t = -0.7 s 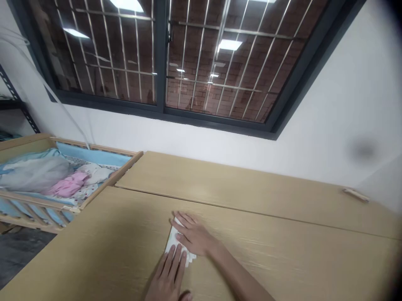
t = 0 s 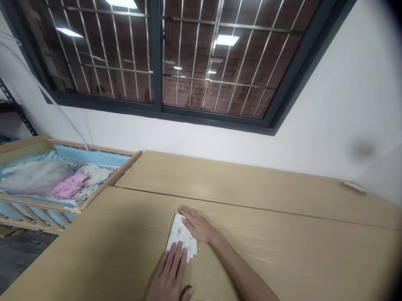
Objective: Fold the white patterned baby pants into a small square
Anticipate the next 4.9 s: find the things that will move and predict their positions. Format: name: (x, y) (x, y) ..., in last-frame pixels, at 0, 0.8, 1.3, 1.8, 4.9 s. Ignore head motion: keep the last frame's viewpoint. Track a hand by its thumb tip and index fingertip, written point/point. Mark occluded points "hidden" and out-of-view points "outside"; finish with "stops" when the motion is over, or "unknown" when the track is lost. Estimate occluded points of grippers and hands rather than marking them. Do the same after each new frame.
white patterned baby pants: (181, 237) (181, 237) (181, 237) (182, 234) (159, 254)
left hand: (191, 279)/(189, 249) (189, 279)/(189, 249) (190, 280)/(188, 248) (179, 251)/(182, 248) unknown
right hand: (183, 219)/(179, 209) (184, 217)/(179, 210) (184, 216)/(179, 210) (185, 215)/(180, 211) (185, 218)/(186, 223)

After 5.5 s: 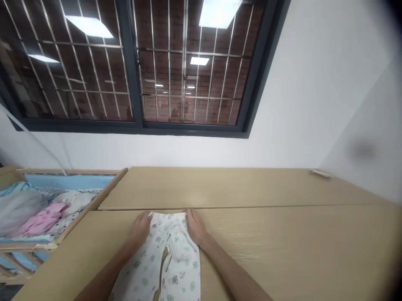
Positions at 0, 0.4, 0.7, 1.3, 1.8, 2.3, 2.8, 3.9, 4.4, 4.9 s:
white patterned baby pants: (165, 249) (166, 254) (166, 254) (165, 256) (167, 247) (169, 242) stops
left hand: (149, 215)/(152, 214) (150, 214)/(152, 210) (149, 217)/(154, 208) (148, 214)/(152, 207) (149, 205)/(154, 199) (151, 201)/(155, 197) stops
right hand: (190, 220)/(185, 216) (189, 211)/(186, 209) (186, 207)/(184, 206) (187, 205)/(185, 203) (193, 203)/(190, 201) (193, 199)/(190, 198) stops

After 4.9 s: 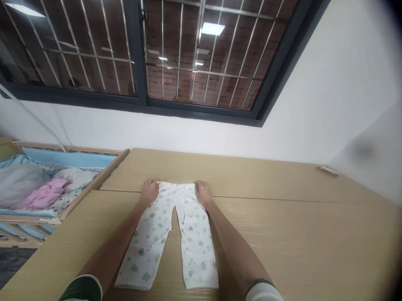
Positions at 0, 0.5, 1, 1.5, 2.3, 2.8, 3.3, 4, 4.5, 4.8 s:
white patterned baby pants: (172, 226) (173, 226) (176, 228) (176, 222) (176, 224) (171, 228) (160, 231) (147, 236) (147, 230) (147, 230)
left hand: (157, 183)/(160, 180) (158, 183)/(160, 180) (175, 201)/(175, 200) unknown
right hand: (197, 185)/(194, 185) (197, 184)/(194, 185) (197, 184)/(195, 185) (198, 184)/(195, 185) (198, 185)/(196, 186) (197, 186)/(195, 187) (182, 171)/(182, 174) (158, 182)/(158, 181) (125, 267)/(121, 243) (147, 208)/(150, 194)

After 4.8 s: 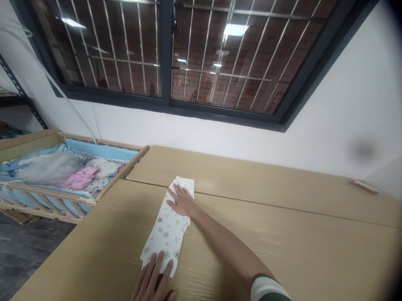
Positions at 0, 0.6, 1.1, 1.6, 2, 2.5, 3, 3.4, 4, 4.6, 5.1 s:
white patterned baby pants: (171, 222) (183, 229) (185, 226) (185, 221) (186, 216) (186, 225) (187, 248) (186, 257) (189, 229) (191, 225) (190, 225)
left hand: (168, 284)/(171, 261) (176, 274)/(183, 265) (175, 260)/(179, 265) (174, 247)/(176, 255) (172, 247)/(176, 251) (173, 270)/(176, 262) (163, 289)/(174, 281) (170, 288)/(177, 278) (182, 222)/(177, 205) (181, 219)/(183, 213) (180, 221)/(183, 214)
right hand: (167, 201)/(169, 189) (177, 197)/(176, 186) (179, 197)/(178, 187) (182, 200)/(178, 195) (179, 265)/(176, 231) (186, 260)/(183, 260) (186, 299)/(181, 300) outside/(183, 287) (198, 213)/(198, 217) (197, 207)/(196, 203) (201, 205)/(197, 197)

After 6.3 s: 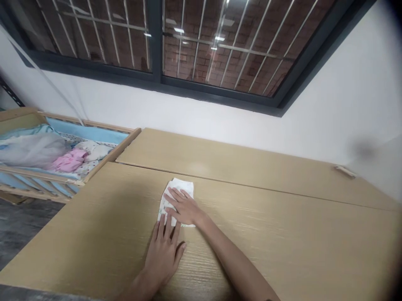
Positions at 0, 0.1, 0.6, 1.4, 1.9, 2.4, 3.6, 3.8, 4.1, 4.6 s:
white patterned baby pants: (177, 203) (177, 203) (177, 203) (178, 204) (178, 199) (178, 202) (182, 206) (180, 204) (180, 205) (180, 211)
left hand: (182, 241)/(181, 220) (182, 241)/(182, 219) (180, 239)/(181, 219) (159, 228)/(174, 218) (163, 217)/(169, 219) (164, 220)/(168, 216) (175, 208)/(170, 211) stops

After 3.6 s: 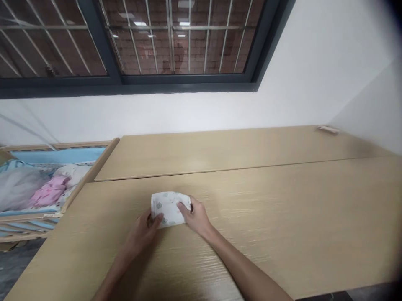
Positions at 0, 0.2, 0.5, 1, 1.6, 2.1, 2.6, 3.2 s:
white patterned baby pants: (170, 209) (168, 207) (168, 208) (169, 215) (171, 217) (171, 218) (171, 213) (171, 208)
right hand: (179, 203)/(179, 202) (183, 204)/(185, 189) (181, 208)/(181, 196) (179, 206)/(179, 195) (176, 215)/(176, 196) (182, 230)/(174, 203) (171, 195)/(175, 189) (154, 242)/(145, 224)

